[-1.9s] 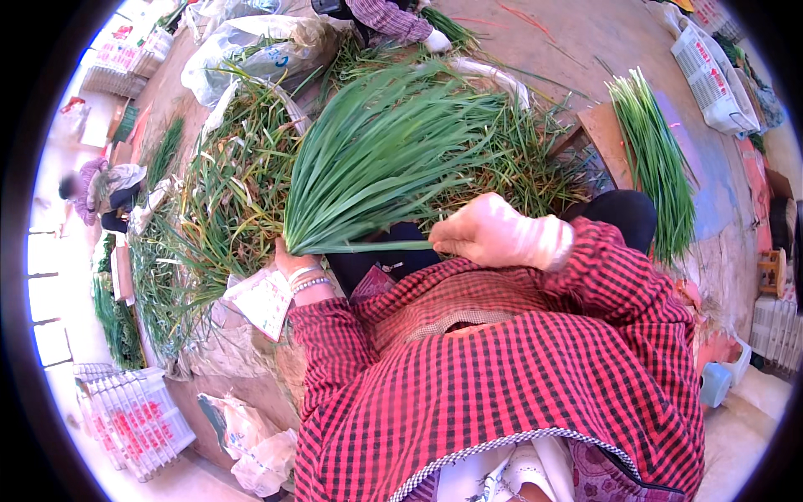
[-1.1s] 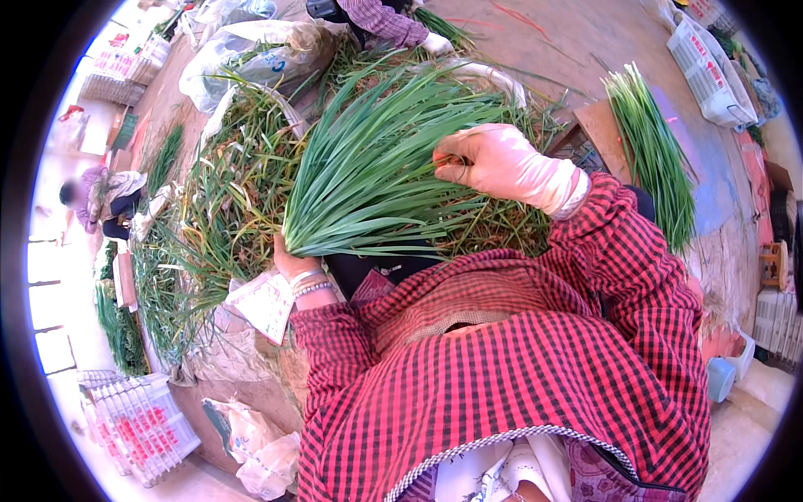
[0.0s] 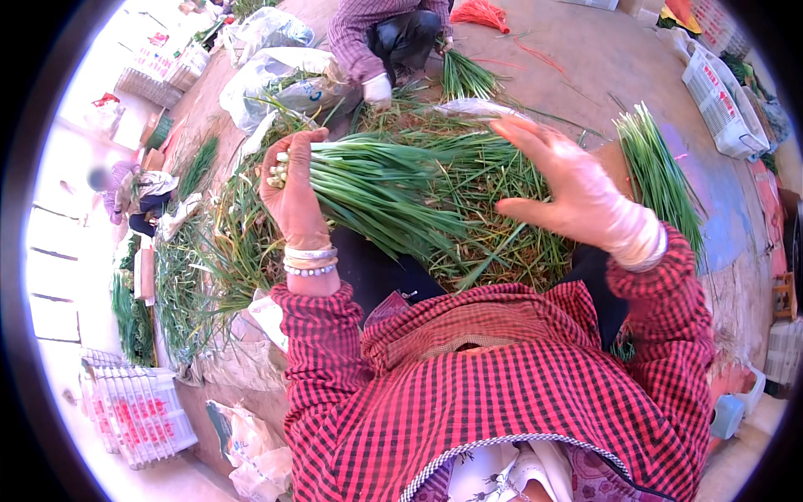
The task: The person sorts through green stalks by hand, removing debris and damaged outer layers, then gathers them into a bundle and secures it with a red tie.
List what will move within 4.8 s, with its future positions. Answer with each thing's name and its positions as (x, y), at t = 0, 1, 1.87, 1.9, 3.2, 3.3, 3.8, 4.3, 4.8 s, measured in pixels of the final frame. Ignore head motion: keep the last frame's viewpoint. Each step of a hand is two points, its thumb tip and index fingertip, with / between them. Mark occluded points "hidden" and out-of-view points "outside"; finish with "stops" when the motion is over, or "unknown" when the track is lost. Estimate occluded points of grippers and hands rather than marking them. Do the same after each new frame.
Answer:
handful of green stalks: (370, 186) (470, 230) (436, 195) (433, 196) (400, 194) (391, 197) (389, 222) (427, 225) (442, 233)
left hand: (300, 137)/(303, 137) (456, 169)/(476, 124) (326, 137)/(341, 129) (319, 143)/(333, 135) (292, 207)/(301, 196) (292, 195)/(295, 188) (357, 164)/(351, 158) (432, 166)/(426, 151) (449, 138)/(451, 137)
right hand: (508, 210)/(503, 131) (472, 234)/(445, 185) (489, 182)/(478, 164) (495, 180)/(485, 161) (456, 237)/(454, 228) (465, 245)/(464, 241) (558, 200)/(555, 191) (622, 127)/(618, 114) (627, 112)/(625, 98)

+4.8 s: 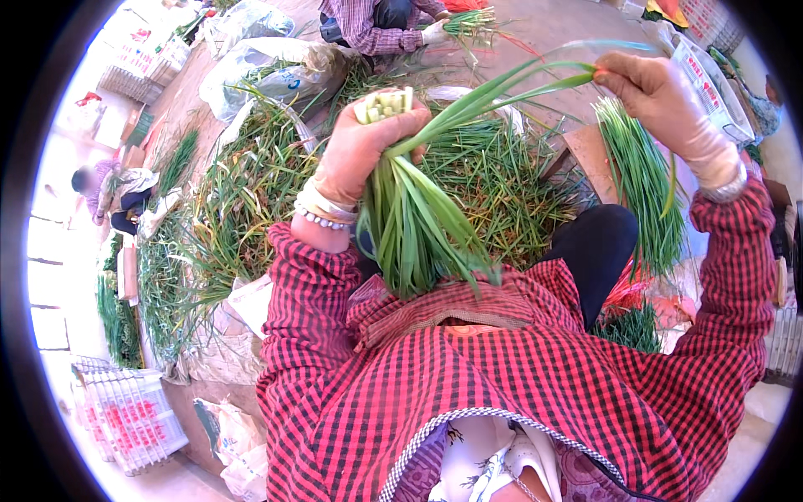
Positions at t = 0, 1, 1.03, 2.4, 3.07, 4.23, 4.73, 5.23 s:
handful of green stalks: (414, 207) (440, 208) (441, 206) (436, 157) (345, 161) (308, 232) (397, 179) (385, 193)
left hand: (421, 113)/(423, 113) (413, 66)/(440, 86) (404, 62)/(438, 81) (361, 48)/(368, 52) (230, 210)/(240, 196) (150, 251)/(161, 232) (380, 114)/(366, 102) (260, 126)/(266, 109)
right hand: (601, 86)/(600, 75) (420, 161)/(427, 145) (418, 158)/(426, 141) (459, 160)/(443, 106) (552, 147)/(552, 155) (471, 176)/(467, 175) (455, 94)/(453, 88) (448, 218)/(431, 191)

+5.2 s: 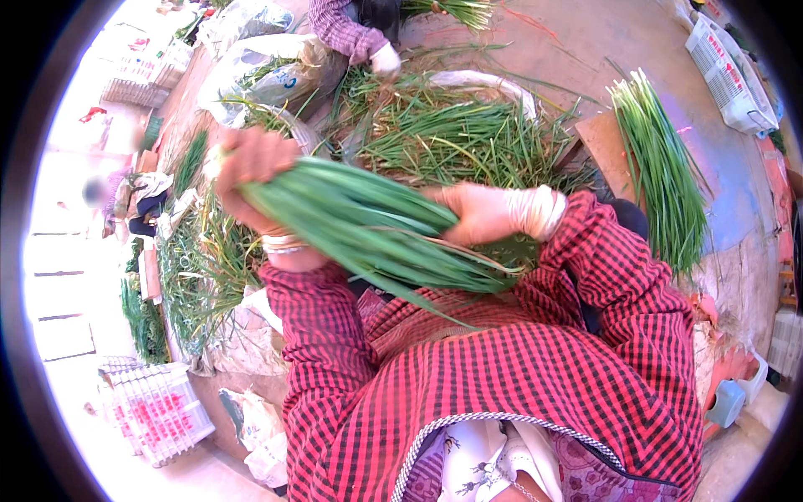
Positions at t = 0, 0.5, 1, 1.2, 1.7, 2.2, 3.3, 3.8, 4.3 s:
handful of green stalks: (364, 223) (330, 235) (339, 235) (337, 232) (328, 242) (331, 250) (453, 233) (471, 231) (543, 184)
left hand: (223, 177)/(227, 157) (186, 253)/(181, 244) (209, 253)/(203, 241) (209, 254)/(203, 243) (228, 250)/(221, 232) (219, 240)/(210, 207) (415, 164)/(414, 119) (479, 163)/(467, 122) (522, 90)/(507, 48)
right hand: (438, 237)/(423, 205) (482, 168)/(470, 172) (393, 248)/(385, 235) (385, 259)/(373, 237) (352, 259)/(351, 260) (423, 239)/(428, 239) (437, 216)/(463, 152) (459, 153)/(450, 47) (520, 165)/(520, 99)

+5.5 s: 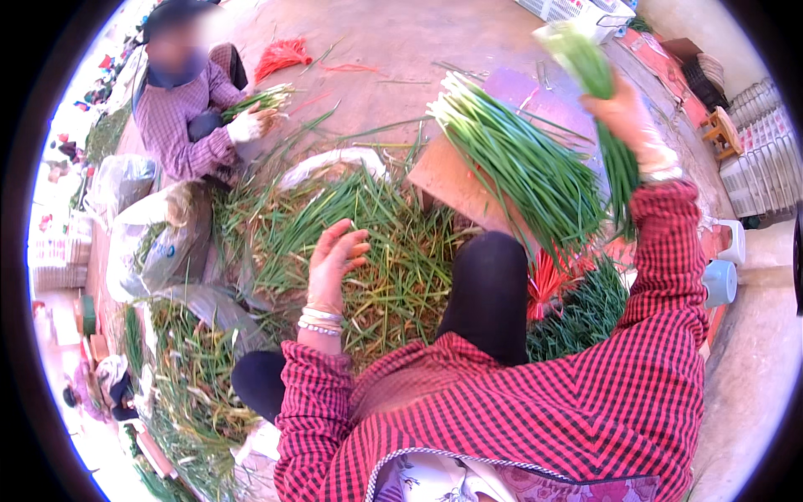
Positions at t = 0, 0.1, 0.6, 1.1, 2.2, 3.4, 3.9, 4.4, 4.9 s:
handful of green stalks: (609, 119) (562, 98) (507, 122) hidden hidden hidden hidden hidden hidden
large bundle of green stalks: (521, 163) (521, 163) (502, 147) (505, 160) (496, 161) (492, 157) (481, 187) stops
red plastic tie: (532, 98) (532, 98) (532, 98) (532, 98) (449, 173) (469, 151) (443, 191) (459, 172) (460, 165)
left hand: (348, 240)/(348, 228) (378, 215)/(379, 207) (494, 158)/(486, 145) (442, 173)/(443, 165) (435, 185)/(432, 185) (463, 165)/(463, 170) (440, 210)/(447, 213) (453, 193)/(457, 195) (453, 183)/(458, 191)
right hand: (580, 101)/(584, 72) (539, 93)/(540, 59) (481, 108)/(489, 100) (474, 116)/(490, 104) (505, 109)/(504, 103) (476, 124)/(476, 125) (463, 136)/(462, 134) (467, 168)/(460, 158) (467, 169)/(459, 156)

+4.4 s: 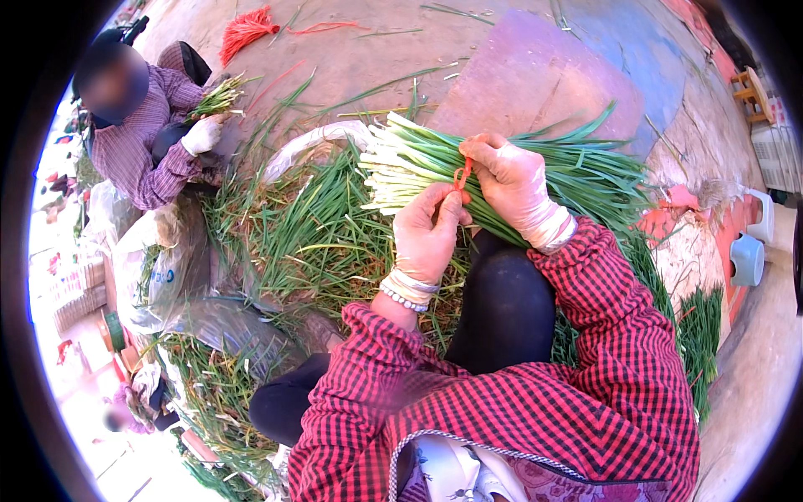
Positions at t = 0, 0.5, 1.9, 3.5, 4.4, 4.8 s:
large bundle of green stalks: (502, 178) (502, 176) (576, 169) (632, 127) (554, 160) (553, 169)
red plastic tie: (463, 178) (464, 166) (545, 162) (529, 139) (524, 184) (525, 197)
left hand: (458, 196)/(464, 197) (459, 180)/(466, 187) (484, 219)/(487, 129) (528, 183)/(494, 128) (461, 205)/(459, 189) (483, 214)/(483, 210)
right hand: (475, 160)/(465, 149) (476, 164)/(464, 146) (518, 205)/(526, 206) (511, 191)/(515, 166) (543, 232)/(531, 208) (536, 229)/(533, 225)

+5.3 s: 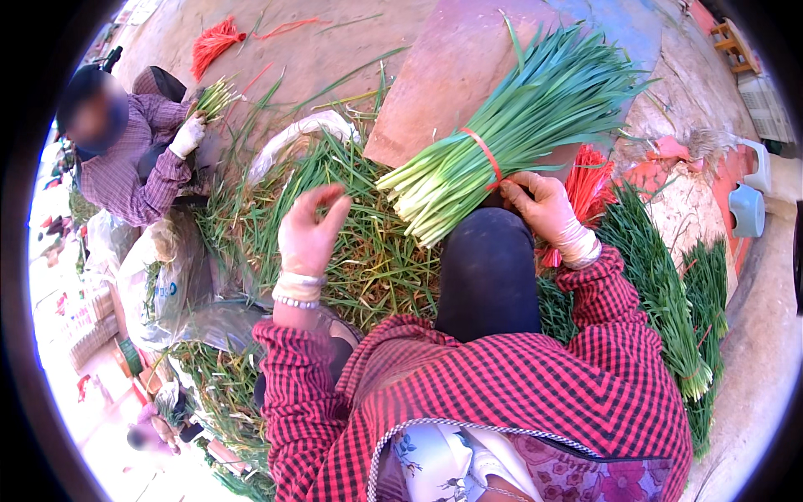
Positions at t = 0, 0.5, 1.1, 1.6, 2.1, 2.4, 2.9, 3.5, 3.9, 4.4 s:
large bundle of green stalks: (508, 136) (510, 125) (506, 129) (531, 113) (380, 99) (316, 188) (222, 355) (214, 367) (215, 391) (219, 380)
red plastic tie: (488, 157) (479, 148) (477, 150) (486, 170) (365, 149) (326, 177) (240, 351) (262, 366) (230, 383) (265, 377)
left hand: (346, 206)/(339, 194) (435, 186)/(426, 170) (339, 214)/(326, 203) (489, 193)/(454, 112) (407, 151)/(378, 120) (251, 236)/(294, 198) (196, 372)/(194, 329) (208, 379)/(205, 350) (201, 409)/(193, 376) (212, 403)/(201, 367)
right hand: (505, 188)/(502, 187) (497, 179)/(495, 176) (497, 176)/(493, 179) (512, 176)/(508, 197) (447, 152)/(454, 118) (374, 267)/(360, 195) (312, 382)/(309, 365) (307, 391)/(307, 377) (415, 344)/(414, 332) (300, 410)/(305, 391)

